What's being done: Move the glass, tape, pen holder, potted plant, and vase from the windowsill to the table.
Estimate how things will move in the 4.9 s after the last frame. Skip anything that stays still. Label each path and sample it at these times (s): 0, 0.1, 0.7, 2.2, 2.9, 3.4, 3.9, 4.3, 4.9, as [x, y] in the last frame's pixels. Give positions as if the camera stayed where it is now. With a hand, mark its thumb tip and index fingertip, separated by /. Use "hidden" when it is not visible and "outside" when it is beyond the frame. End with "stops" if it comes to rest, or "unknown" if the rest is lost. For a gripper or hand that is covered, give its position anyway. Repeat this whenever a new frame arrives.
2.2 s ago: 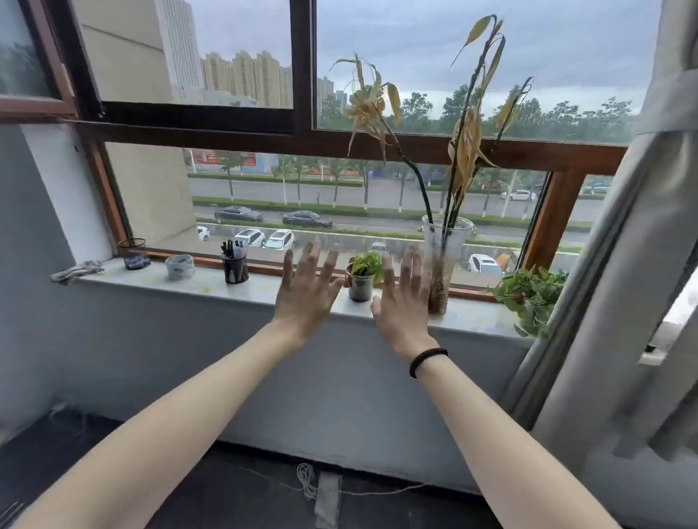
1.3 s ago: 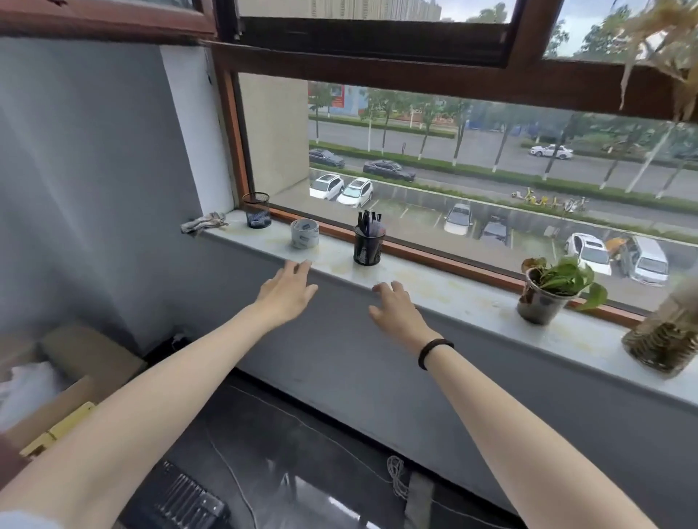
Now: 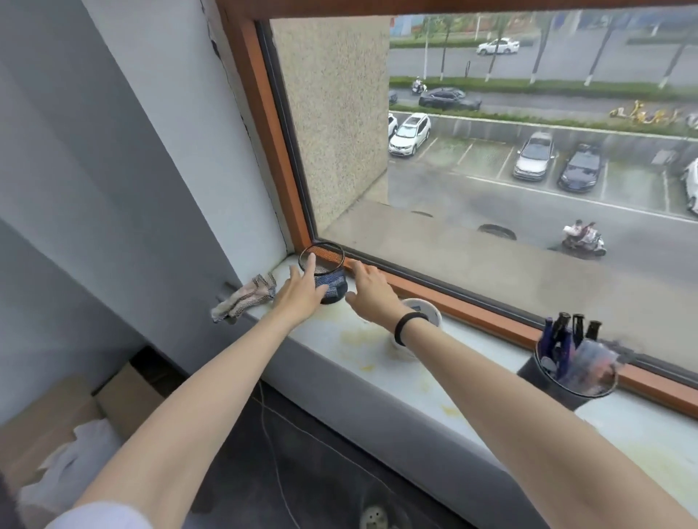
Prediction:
black see-through cup with small blue items: [326, 275] [326, 273] [330, 266] outside hidden hidden hidden hidden hidden
left hand: [324, 284]/[310, 254] [326, 283]/[316, 260] [335, 286]/[322, 284] unknown
right hand: [349, 292]/[350, 262] [343, 289]/[344, 253] [330, 292]/[342, 280] unknown

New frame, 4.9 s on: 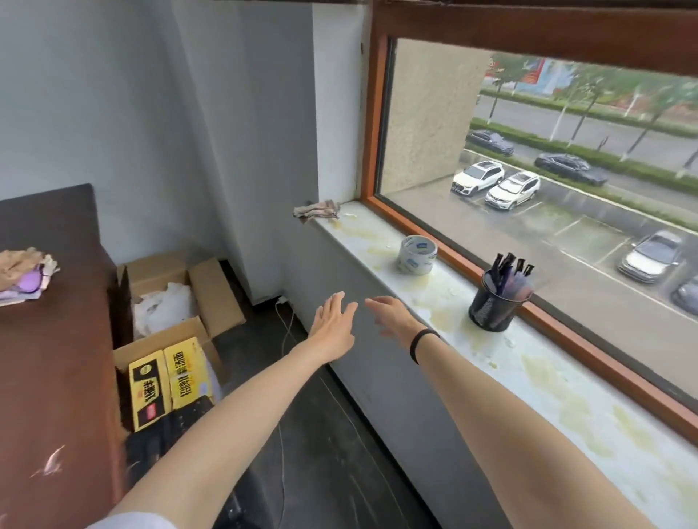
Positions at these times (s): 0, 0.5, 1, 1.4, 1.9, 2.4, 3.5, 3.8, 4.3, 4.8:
roll of clear tape: [417, 254] [417, 254] [421, 251] [427, 244] [349, 295] [218, 371] outside outside outside outside
left hand: [345, 331]/[350, 298] [395, 268]/[399, 249] [408, 257]/[410, 253] [418, 257]/[414, 254] [346, 314]/[342, 310] [213, 393]/[209, 388] outside outside outside [139, 480]/[153, 470]
right hand: [364, 299]/[370, 300] [425, 266]/[438, 250] [426, 260]/[443, 237] [426, 260]/[438, 234] [350, 316]/[361, 309] [222, 392]/[231, 379] outside outside outside [191, 493]/[205, 455]

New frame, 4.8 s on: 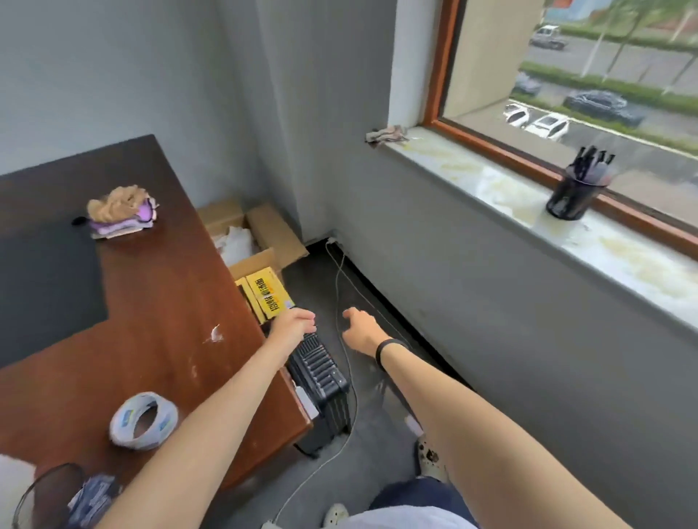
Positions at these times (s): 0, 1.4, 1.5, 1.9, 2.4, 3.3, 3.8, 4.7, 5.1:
black mesh pen holder with pens: [577, 190] [573, 188] [559, 180] [462, 191] [281, 283] [226, 370] stops
left hand: [309, 324]/[316, 319] [563, 184]/[543, 178] [556, 172]/[536, 175] [454, 188]/[451, 191] [270, 292]/[273, 296] [194, 372]/[179, 363] [269, 295]/[268, 273] [681, 322]/[690, 313] outside
right hand: [348, 333]/[347, 314] [577, 183]/[582, 186] [564, 178]/[569, 181] [468, 196]/[470, 196] [303, 284]/[301, 272] [259, 368]/[245, 355] [328, 330]/[318, 312] outside outside

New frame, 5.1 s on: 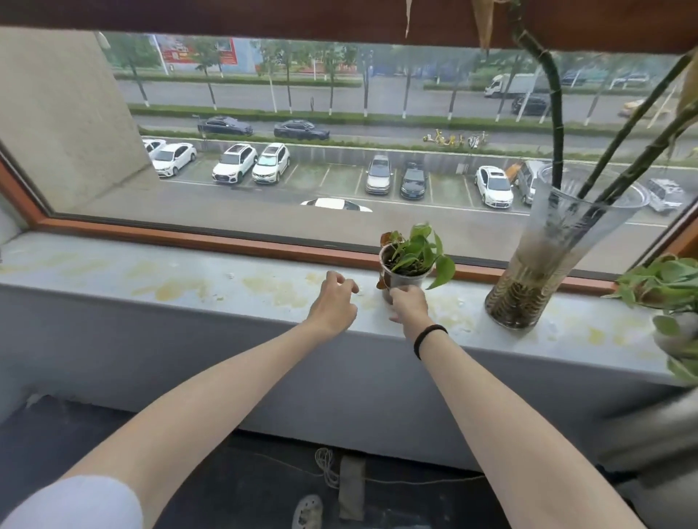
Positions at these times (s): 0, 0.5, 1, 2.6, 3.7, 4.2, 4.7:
small green plant in a plastic pot: [407, 265] [409, 264] [389, 236] hidden hidden hidden hidden
left hand: [343, 303]/[353, 290] [362, 275]/[370, 264] [359, 257]/[367, 245] outside unknown
right hand: [395, 292]/[391, 291] [415, 271]/[413, 272] [397, 242]/[396, 248] outside unknown

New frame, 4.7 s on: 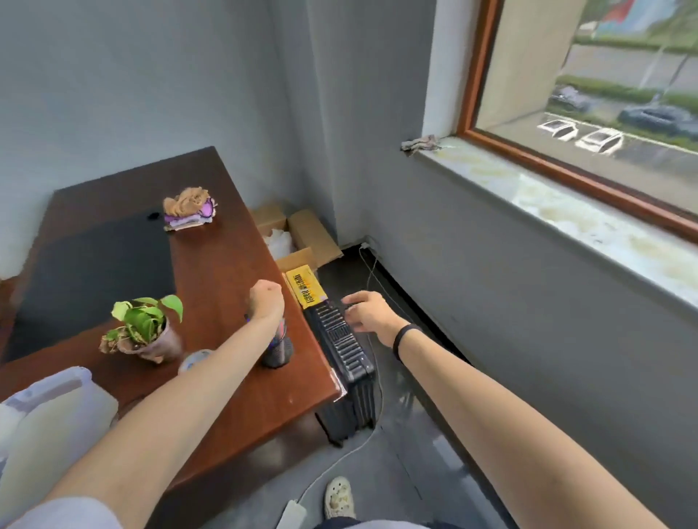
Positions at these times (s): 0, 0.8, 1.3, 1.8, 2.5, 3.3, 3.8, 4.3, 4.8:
left hand: [270, 289]/[276, 290] outside outside outside outside outside outside outside outside
right hand: [353, 316]/[342, 307] outside outside unknown

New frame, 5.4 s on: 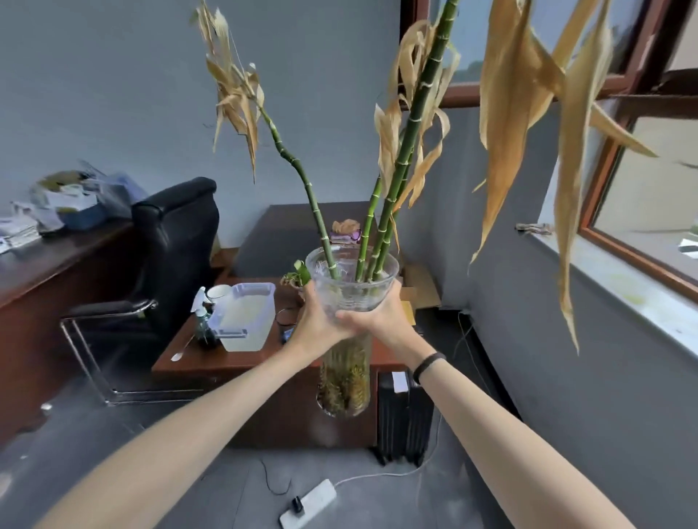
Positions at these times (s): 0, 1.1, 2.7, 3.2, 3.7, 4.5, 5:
glass vase with bamboo stalks: [348, 333] [354, 201] [344, 236] [344, 236] [345, 241] stops
left hand: [369, 325]/[339, 280] [368, 190]/[348, 171] [354, 235]/[336, 222] [353, 235]/[336, 223] [345, 238]/[330, 230] [376, 274]/[372, 266] [428, 320]/[430, 320]
right hand: [335, 316]/[369, 277] [342, 188]/[356, 174] unknown

